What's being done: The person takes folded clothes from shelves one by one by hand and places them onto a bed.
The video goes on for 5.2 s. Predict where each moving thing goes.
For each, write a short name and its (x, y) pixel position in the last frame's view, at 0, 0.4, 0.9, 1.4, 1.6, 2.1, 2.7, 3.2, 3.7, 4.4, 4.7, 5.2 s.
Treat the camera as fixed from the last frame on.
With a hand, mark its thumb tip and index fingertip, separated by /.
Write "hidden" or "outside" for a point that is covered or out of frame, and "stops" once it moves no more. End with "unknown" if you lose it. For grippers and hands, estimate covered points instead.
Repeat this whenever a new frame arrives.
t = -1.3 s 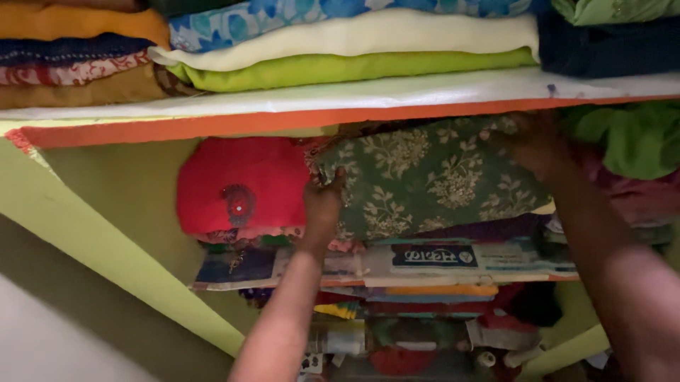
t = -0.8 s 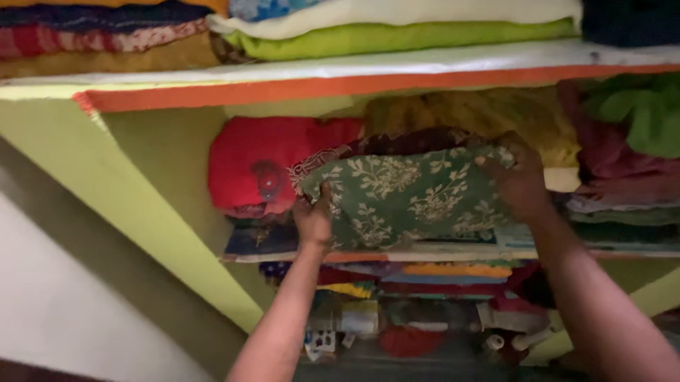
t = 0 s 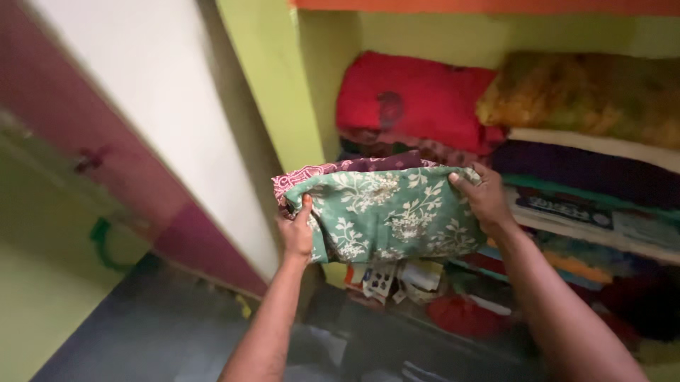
folded green floral and maroon clothes: (385, 210) (323, 296) outside outside hidden hidden hidden hidden hidden hidden hidden outside
left hand: (307, 197)/(302, 190) (245, 293)/(245, 287) outside outside unknown
right hand: (451, 177)/(454, 178) (382, 219)/(385, 222) (192, 343)/(214, 344) outside outside unknown

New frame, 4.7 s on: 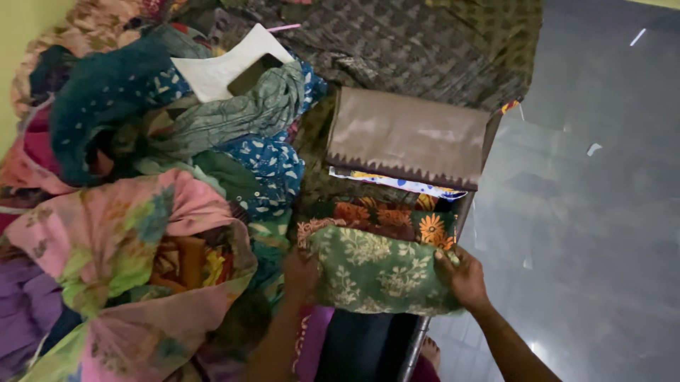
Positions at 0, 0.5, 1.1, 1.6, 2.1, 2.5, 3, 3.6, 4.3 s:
folded green floral and maroon clothes: (380, 271) (389, 259) (383, 243) (368, 249) (368, 249) (368, 249) (368, 249) (368, 249) hidden
left hand: (321, 250)/(313, 247) (329, 228)/(310, 222) (321, 218)/(307, 215) (382, 242)/(370, 215) (378, 254)/(371, 221) (359, 273)/(358, 248) (375, 243)/(376, 242) (678, 312)/(670, 295) outside
right hand: (438, 254)/(439, 254) (450, 243)/(463, 236) (449, 223)/(456, 216) (400, 249)/(409, 223) (404, 260)/(412, 229) (423, 271)/(424, 247) (475, 286)/(473, 267) outside outside

